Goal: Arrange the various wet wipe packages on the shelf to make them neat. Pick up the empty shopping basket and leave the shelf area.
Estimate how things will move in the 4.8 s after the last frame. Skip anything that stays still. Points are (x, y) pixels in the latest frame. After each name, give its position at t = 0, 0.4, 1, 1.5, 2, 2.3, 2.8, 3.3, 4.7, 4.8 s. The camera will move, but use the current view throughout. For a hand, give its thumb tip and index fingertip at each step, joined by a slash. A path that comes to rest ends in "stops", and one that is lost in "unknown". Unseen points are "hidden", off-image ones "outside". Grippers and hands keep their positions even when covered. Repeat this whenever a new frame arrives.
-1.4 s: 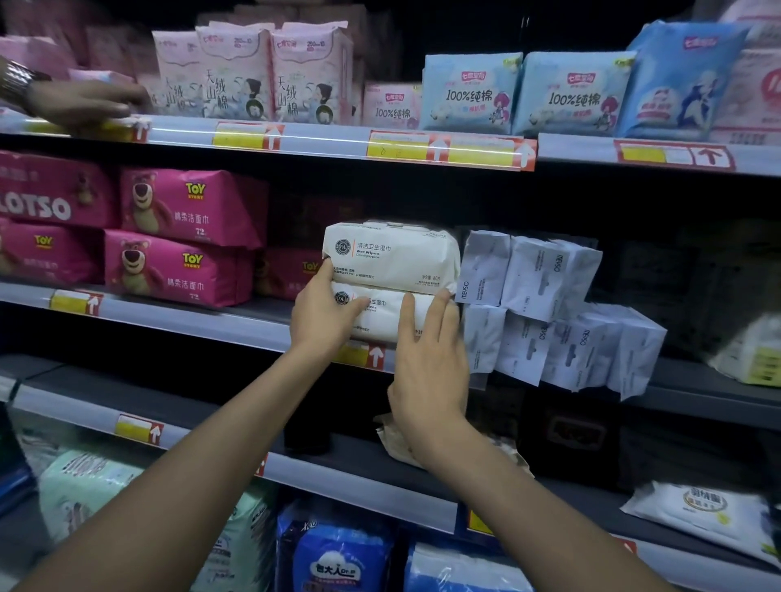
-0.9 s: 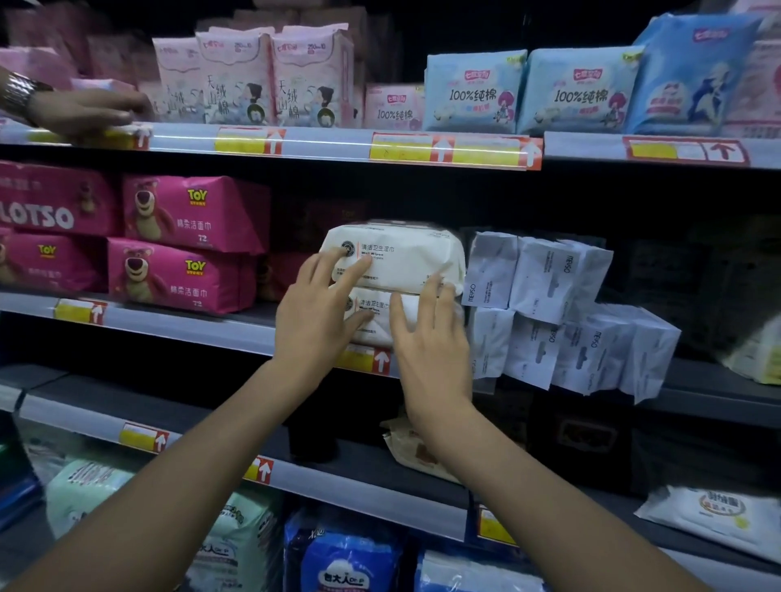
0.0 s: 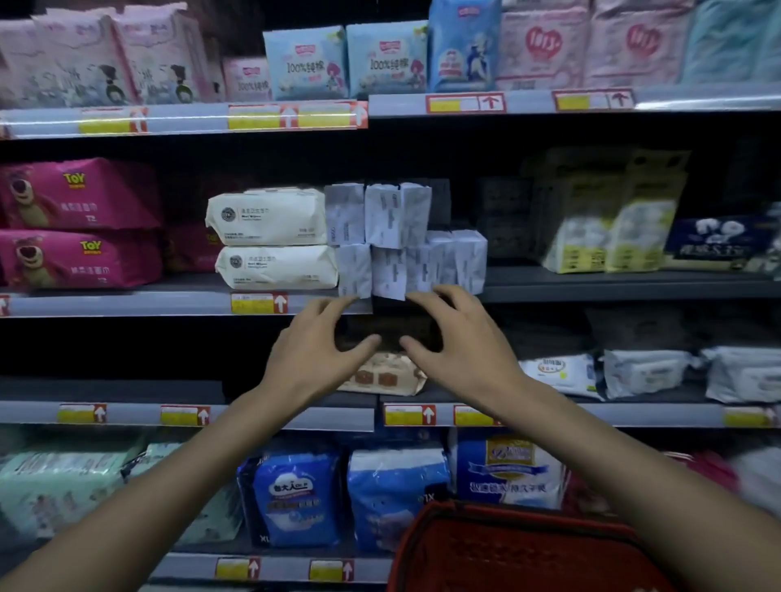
red plastic shopping basket: (537, 562) (537, 562) (537, 562) outside outside (559, 581) (545, 567) (434, 474) outside outside
left hand: (382, 337)/(360, 293) (475, 418)/(455, 348) (489, 523)/(461, 457) (417, 584)/(388, 530) (418, 562)/(413, 571) (417, 560)/(413, 572) (397, 586)/outside (229, 528)/(198, 579) unknown
right hand: (407, 339)/(416, 289) (519, 423)/(545, 344) (584, 568)/(599, 489) outside/(674, 579) outside/(720, 583) outside/(704, 579) outside (584, 508)/(605, 523) outside outside

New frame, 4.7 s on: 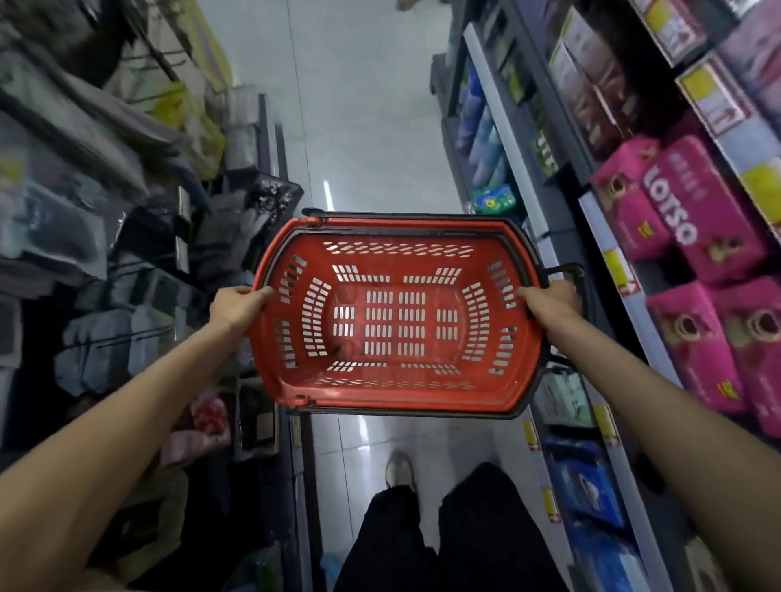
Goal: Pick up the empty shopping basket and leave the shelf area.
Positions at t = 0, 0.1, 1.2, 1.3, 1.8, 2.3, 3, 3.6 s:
red plastic shopping basket: (398, 315) (396, 293) (342, 53) (337, 41) outside outside outside outside
left hand: (273, 290)/(271, 299) (272, 268)/(270, 278) (232, 32)/(237, 53) (230, 15)/(235, 35) outside outside outside outside
right hand: (515, 292)/(527, 298) (512, 261)/(523, 267) (421, 7)/(436, 24) outside/(431, 13) outside outside outside outside

